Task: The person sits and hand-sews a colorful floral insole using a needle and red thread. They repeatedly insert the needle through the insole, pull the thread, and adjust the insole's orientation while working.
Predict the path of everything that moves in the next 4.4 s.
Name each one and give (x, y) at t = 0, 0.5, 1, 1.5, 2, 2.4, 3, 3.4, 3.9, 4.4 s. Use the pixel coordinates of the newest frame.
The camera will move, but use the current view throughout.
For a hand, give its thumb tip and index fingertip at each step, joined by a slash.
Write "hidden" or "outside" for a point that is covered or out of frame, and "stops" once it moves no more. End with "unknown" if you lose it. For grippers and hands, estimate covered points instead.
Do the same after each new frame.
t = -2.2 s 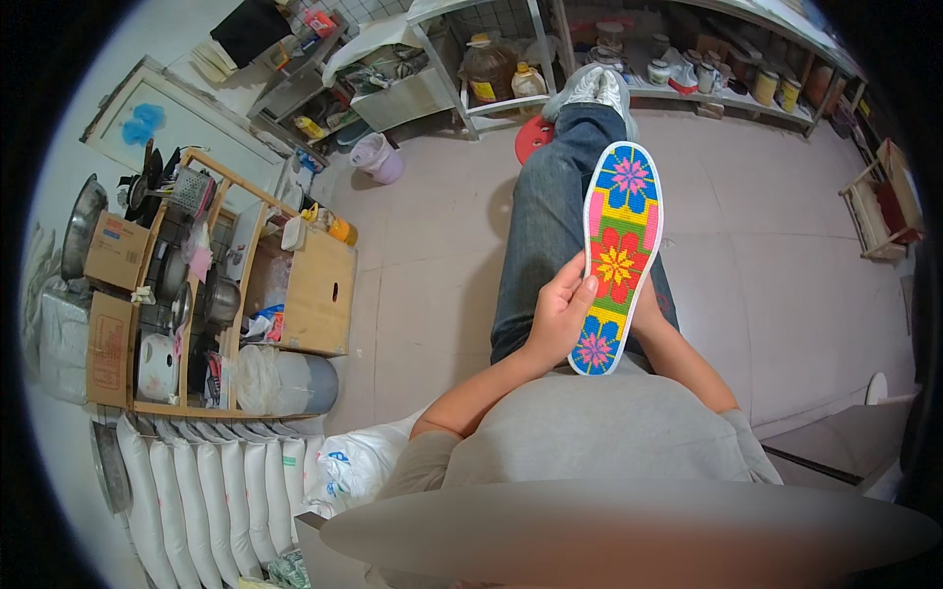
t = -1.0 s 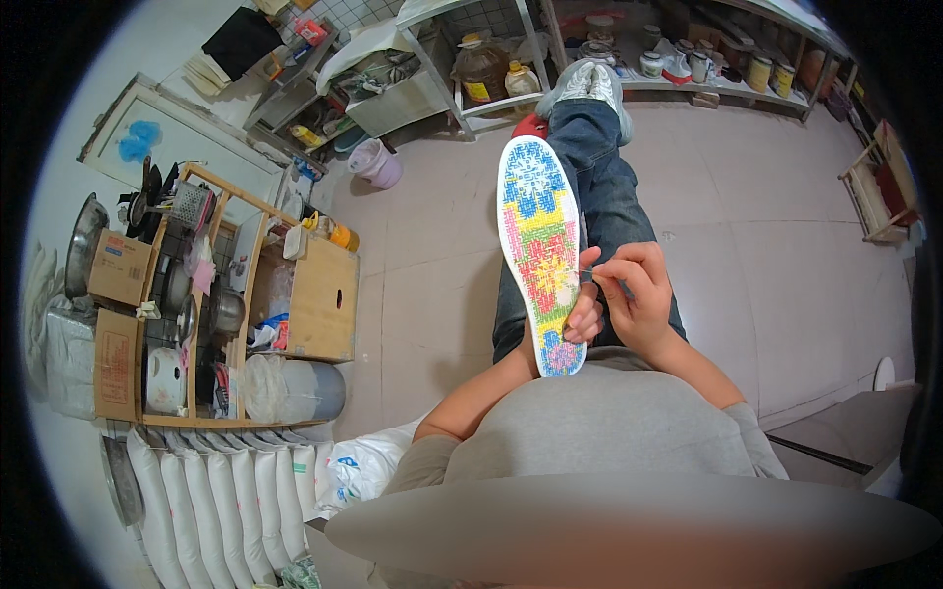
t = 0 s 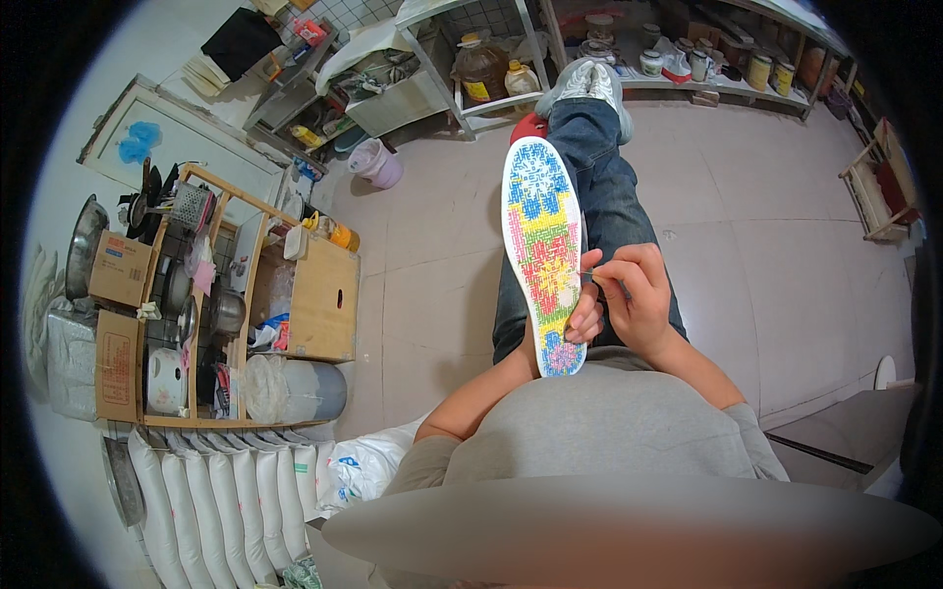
colorful floral embroidered insole: (544, 258) (612, 257) (634, 270) (634, 271) (635, 272) (636, 274) (618, 262) (553, 261) (555, 261) (610, 261)
left hand: (556, 274)/(599, 254) (580, 273)/(585, 246) (600, 291)/(601, 257) (601, 290)/(609, 258) (604, 291)/(613, 258) (604, 291)/(613, 258) (585, 280)/(600, 254) (555, 269)/(599, 254) (558, 270)/(601, 258) (586, 275)/(596, 250)
right hand: (600, 276)/(605, 274) (598, 265)/(590, 251) (615, 281)/(607, 257) (611, 282)/(606, 263) (616, 280)/(608, 262) (618, 274)/(607, 259) (610, 274)/(606, 264) (608, 283)/(603, 273) (607, 286)/(601, 275) (609, 273)/(602, 258)

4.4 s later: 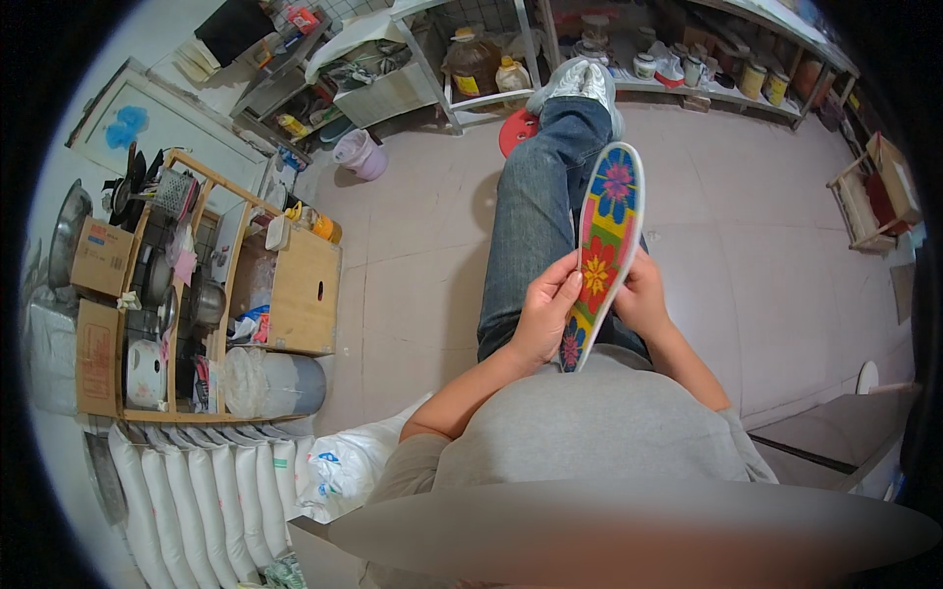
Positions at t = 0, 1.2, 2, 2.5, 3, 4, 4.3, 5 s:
colorful floral embroidered insole: (601, 259) (592, 234) (548, 233) (544, 237) (541, 234) (560, 225) (566, 227) (572, 226)
sewing needle with red thread: hidden (567, 260) (809, 278) hidden hidden (558, 254) (562, 250) hidden
left hand: (577, 272)/(587, 247) (573, 270)/(567, 241) (518, 274)/(516, 278) (515, 278)/(515, 283) (513, 272)/(506, 284) (550, 255)/(543, 223) (555, 260)/(545, 223) (557, 260)/(544, 226)
right hand: (600, 271)/(593, 255) (575, 264)/(577, 258) (830, 283)/(827, 278) (824, 330)/(824, 328) (819, 366)/(819, 369) (571, 265)/(570, 251) (573, 265)/(573, 247) (564, 245)/(576, 212)

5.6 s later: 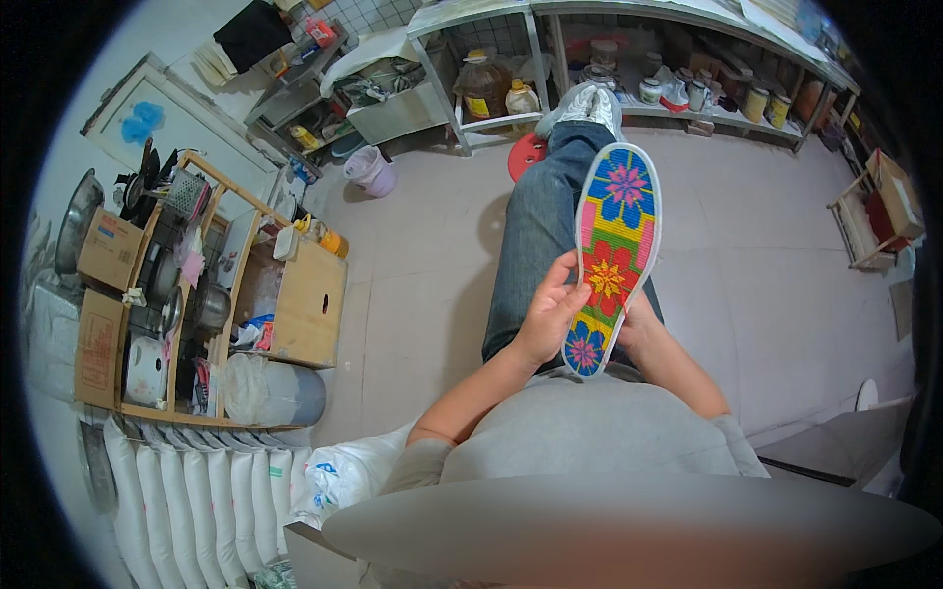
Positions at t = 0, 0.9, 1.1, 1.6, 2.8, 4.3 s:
colorful floral embroidered insole: (613, 261) (502, 220) (474, 220) (510, 246) (564, 256) (370, 249)
left hand: (585, 285)/(587, 249) (498, 243)/(490, 211) (469, 237)/(458, 210) (508, 262)/(556, 229) (559, 270)/(573, 242) (379, 258)/(371, 249)
right hand: (598, 262)/(577, 256) (752, 398)/(754, 395) (764, 374)/(768, 372) (662, 260)/(662, 246) (584, 273)/(580, 255) (838, 281)/(836, 276)

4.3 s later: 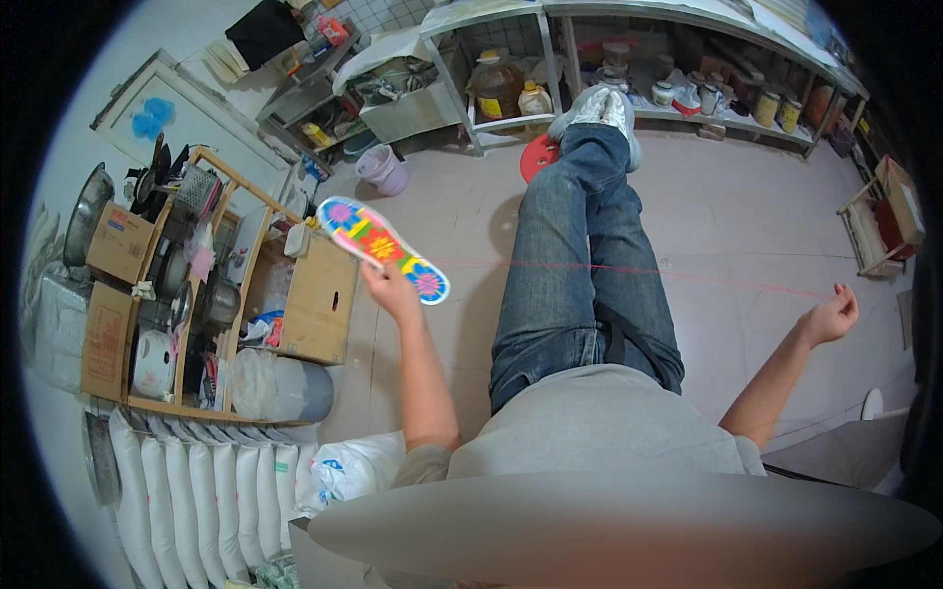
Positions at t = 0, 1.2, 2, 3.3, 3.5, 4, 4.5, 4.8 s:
colorful floral embroidered insole: (382, 247) (595, 246) (597, 247) (481, 238) (533, 245) (548, 249) stops
sewing needle with red thread: (834, 292) (590, 275) hidden hidden (575, 269) stops
left hand: (390, 257)/(382, 248) (578, 281)/(567, 244) (578, 276)/(578, 243) (474, 251)/(518, 216) (527, 259)/(584, 236) (540, 256)/(602, 246) stops
right hand: (847, 288)/(845, 283) (602, 287)/(603, 268) (611, 260)/(603, 254) (708, 252)/(708, 241) (603, 280)/(599, 268) (594, 290)/(596, 268) stops

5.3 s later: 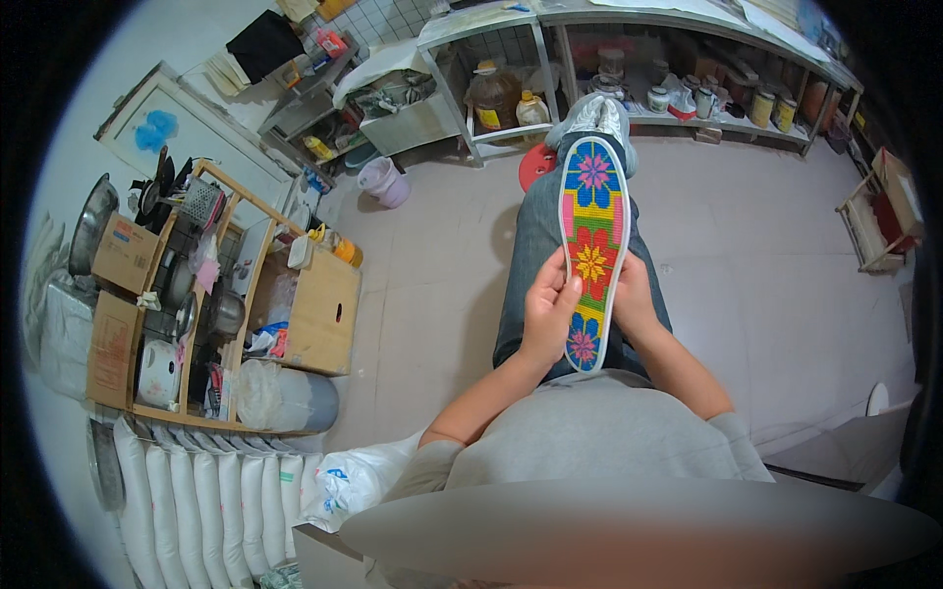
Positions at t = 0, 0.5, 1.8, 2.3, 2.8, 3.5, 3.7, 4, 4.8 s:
colorful floral embroidered insole: (592, 255) (593, 253) (524, 239) (529, 243) (526, 247) (495, 235) (514, 228) (585, 261) (431, 238)
sewing needle with red thread: (580, 276) (590, 275) (621, 270) (624, 272) (626, 269) (683, 288) (683, 264) (704, 268) (754, 276)
left hand: (577, 275)/(571, 242) (585, 284)/(575, 252) (528, 259)/(528, 254) (530, 263)/(529, 258) (527, 264)/(528, 258) (491, 250)/(491, 244) (513, 251)/(516, 237) (567, 276)/(556, 234) (429, 256)/(429, 247)
right hand: (585, 269)/(581, 255) (609, 272)/(608, 262) (639, 270)/(628, 258) (644, 271)/(635, 256) (641, 274)/(632, 259) (712, 275)/(696, 276) (716, 250)/(702, 240) (583, 269)/(575, 253) (777, 283)/(773, 285)

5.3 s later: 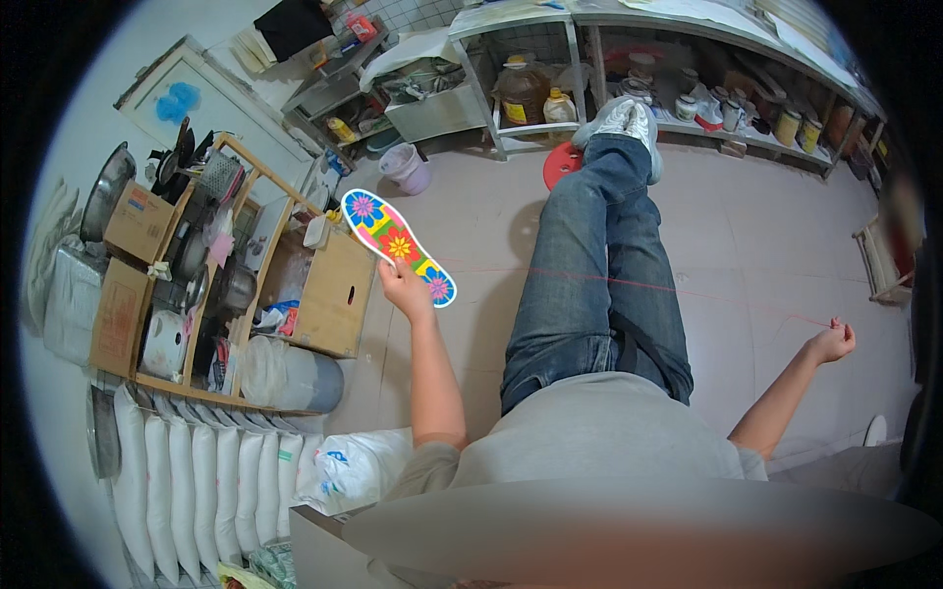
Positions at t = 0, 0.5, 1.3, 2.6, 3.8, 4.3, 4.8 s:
colorful floral embroidered insole: (398, 246) (595, 252) (608, 258) (607, 260) (623, 264) (599, 253) (423, 229)
sewing needle with red thread: (830, 324) (607, 274) (604, 284) (604, 286) hidden (706, 250) hidden
left hand: (399, 257)/(396, 251) (583, 275)/(581, 250) (593, 285)/(586, 256) (590, 288)/(586, 258) (599, 283)/(602, 254) (583, 279)/(585, 246) (419, 242)/(413, 223)
right hand: (842, 323)/(845, 317) (630, 286)/(630, 273) (616, 296)/(619, 279) (615, 286)/(619, 280) (617, 272)/(605, 269) (726, 252)/(723, 252) (805, 346)/(806, 349)

